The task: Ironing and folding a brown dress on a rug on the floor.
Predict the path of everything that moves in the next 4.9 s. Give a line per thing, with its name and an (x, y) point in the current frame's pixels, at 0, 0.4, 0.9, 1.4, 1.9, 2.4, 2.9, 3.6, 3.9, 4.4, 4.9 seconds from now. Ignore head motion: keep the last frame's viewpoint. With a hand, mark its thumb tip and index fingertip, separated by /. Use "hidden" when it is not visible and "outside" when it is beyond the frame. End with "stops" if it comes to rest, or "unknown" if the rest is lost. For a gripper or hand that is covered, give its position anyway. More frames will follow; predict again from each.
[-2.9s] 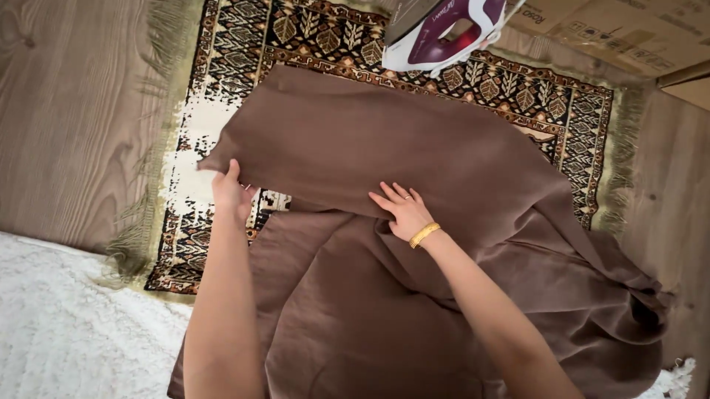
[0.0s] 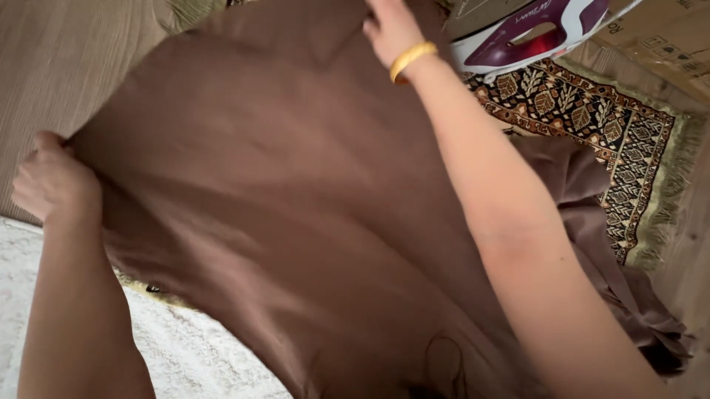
brown dress: (355, 216) (367, 228) (381, 224) (381, 226) (375, 217) (375, 215) (360, 226) stops
purple and white steam iron: (527, 35) (527, 35) (527, 35) (527, 35) (527, 35) (521, 17) (499, 33) (390, 180) (384, 166) (404, 194) (376, 186)
left hand: (69, 156)/(56, 146) (275, 228)/(241, 195) (292, 285)/(240, 253) (307, 292)/(254, 251) (335, 277)/(309, 226) (331, 90)/(320, 81) (320, 167)/(313, 138) (225, 287)/(184, 286) (231, 268)/(206, 256) (273, 195)/(252, 162) (244, 211)/(185, 166)
right hand: (364, 34)/outside (387, 154)/(387, 122) (432, 116)/(447, 83) (485, 119)/(505, 117) (517, 49)/(562, 26) (526, 34)/(548, 13) (503, 8)/outside (394, 184)/(391, 170) (387, 140)/(394, 127) (421, 224)/(413, 195) (392, 201)/(390, 170)

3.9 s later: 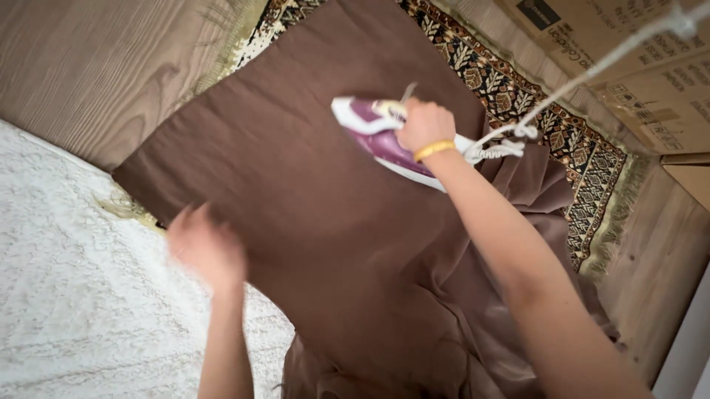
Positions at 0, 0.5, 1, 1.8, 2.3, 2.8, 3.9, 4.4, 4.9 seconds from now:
purple and white steam iron: (397, 142) (410, 170) (385, 157) (316, 127) (373, 107) (312, 153) (355, 112) (438, 130) (422, 157)
left hand: (226, 224)/(205, 206) (275, 163)/(260, 127) (245, 173)/(193, 118) (239, 196)/(188, 125) (221, 166)/(184, 122) (207, 156)/(181, 121) (223, 179)/(167, 130) (235, 169)/(197, 126) (277, 142)/(263, 101)
right hand: (397, 126)/(405, 115) (418, 209)/(413, 182) (394, 183)/(396, 154) (320, 133)/(337, 111) (390, 105)/(400, 84) (330, 152)/(337, 129) (373, 103)/(383, 83) (436, 102)/(446, 118) (437, 159)/(445, 154)

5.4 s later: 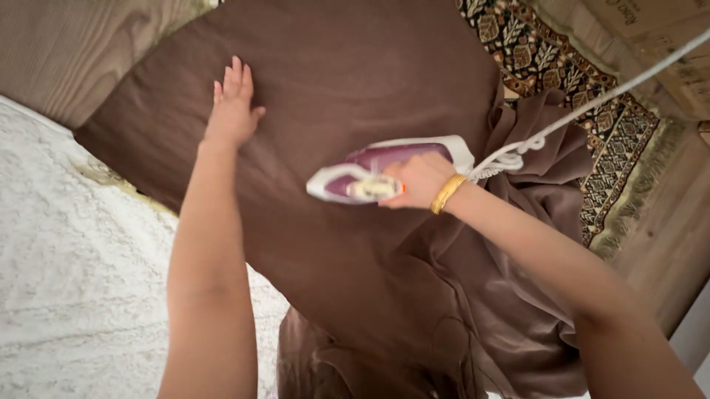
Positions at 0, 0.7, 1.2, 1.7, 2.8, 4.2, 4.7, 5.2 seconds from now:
brown dress: (361, 216) (361, 216) (361, 216) (361, 216) (361, 216) (395, 232) (383, 183) (428, 126)
purple and white steam iron: (386, 173) (369, 127) (400, 158) (417, 164) outside outside stops
left hand: (261, 112)/(245, 64) (256, 114)/(233, 64) (265, 123)/(221, 56) (265, 119)/(220, 52) (259, 115)/(213, 48) (435, 113)/(449, 100) unknown
right hand: (384, 205)/(392, 184) (362, 121)/(386, 110) (390, 167)/(406, 145) (415, 191)/(420, 178) (557, 7)/outside (557, 257)/(573, 227) (692, 205)/outside (692, 131)/outside

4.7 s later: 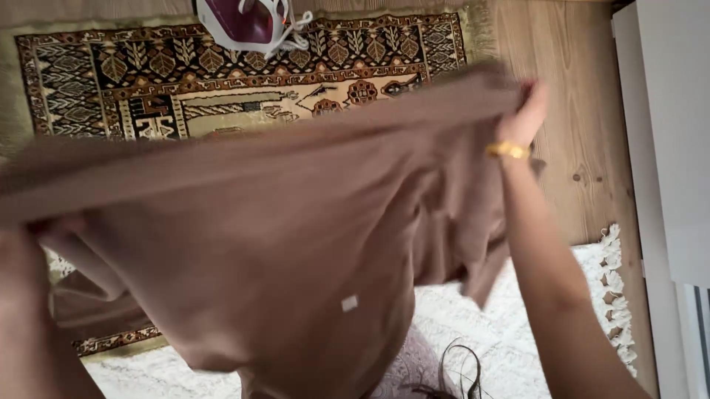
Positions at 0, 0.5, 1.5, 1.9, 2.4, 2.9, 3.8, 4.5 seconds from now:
brown dress: (294, 233) (293, 162) (306, 162) (283, 168) (278, 174) (264, 200) (240, 127) (250, 162)
right hand: (517, 110)/(520, 86) (481, 42)/(482, 19) (424, 205)/(428, 176) (438, 214)/(446, 192) (438, 252)/(432, 258) (445, 209)/(447, 208) (616, 8)/outside (425, 176)/(404, 166)

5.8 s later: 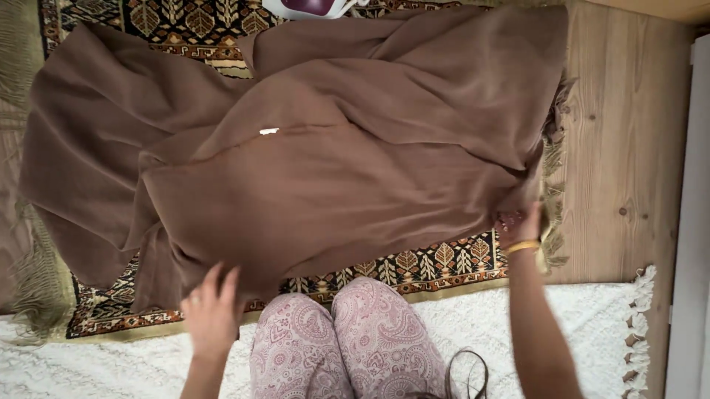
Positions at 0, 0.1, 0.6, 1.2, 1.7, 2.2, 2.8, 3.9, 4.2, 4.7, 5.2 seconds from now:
brown dress: (305, 161) (303, 160) (303, 160) (298, 173) (330, 199) (344, 223) (340, 219) (327, 185) (328, 167) (343, 217) (353, 229)
left hand: (236, 301)/(232, 269) (242, 290)/(260, 248) (280, 238)/(276, 232) (294, 174)/(294, 156) (335, 223)/(333, 219) (379, 206)/(387, 180) (413, 221)/(410, 199) (232, 167)/(247, 162) (184, 113)/(190, 101) (393, 317)/(411, 317) (385, 342)/(394, 338)
right hand: (538, 203)/(527, 207) (491, 218)/(505, 222) (323, 261)/(327, 230) (348, 202)/(344, 193) (377, 154)/(377, 149) (499, 258)/(495, 256) (424, 175)/(433, 173) (523, 34)/(535, 23) outside (399, 99)/(393, 85) (440, 154)/(442, 138)

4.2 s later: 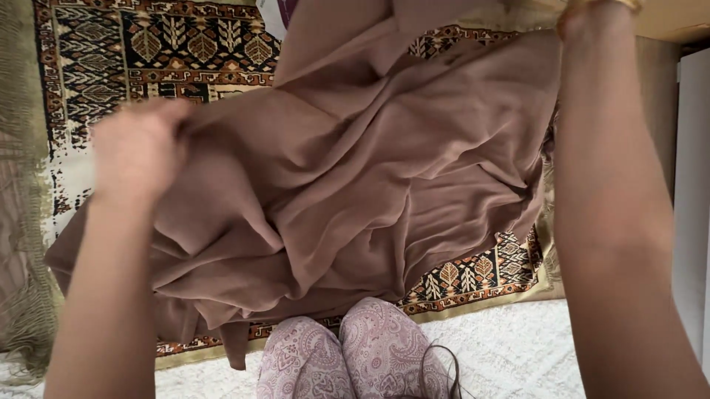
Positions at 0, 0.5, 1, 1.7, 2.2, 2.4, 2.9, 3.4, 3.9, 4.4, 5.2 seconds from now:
brown dress: (327, 183) (343, 234) (351, 242) (358, 222) (356, 202) (353, 199) (324, 170) (325, 176) (325, 182) (326, 172) (284, 38)
left hand: (181, 134)/(187, 122) (394, 337)/(411, 336) (385, 361)/(394, 357) (363, 350)/(372, 344) (335, 317)/(350, 308) (304, 254)/(317, 246) (143, 99)/(145, 59) (254, 226)/(250, 220) (316, 249)/(304, 227) (298, 264)/(302, 248) unknown
right hand: outside (399, 116)/(394, 103) (438, 166)/(439, 149) (519, 36)/(530, 31) unknown

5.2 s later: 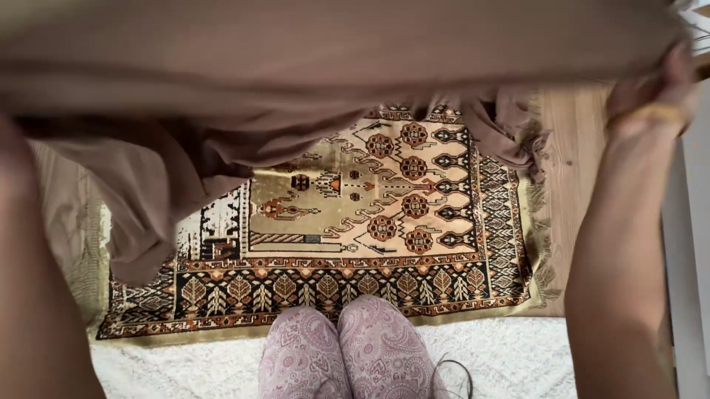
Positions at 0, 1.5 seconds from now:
brown dress: (311, 72) (327, 194)
right hand: (682, 49)/(670, 41) (546, 281)/(568, 281)

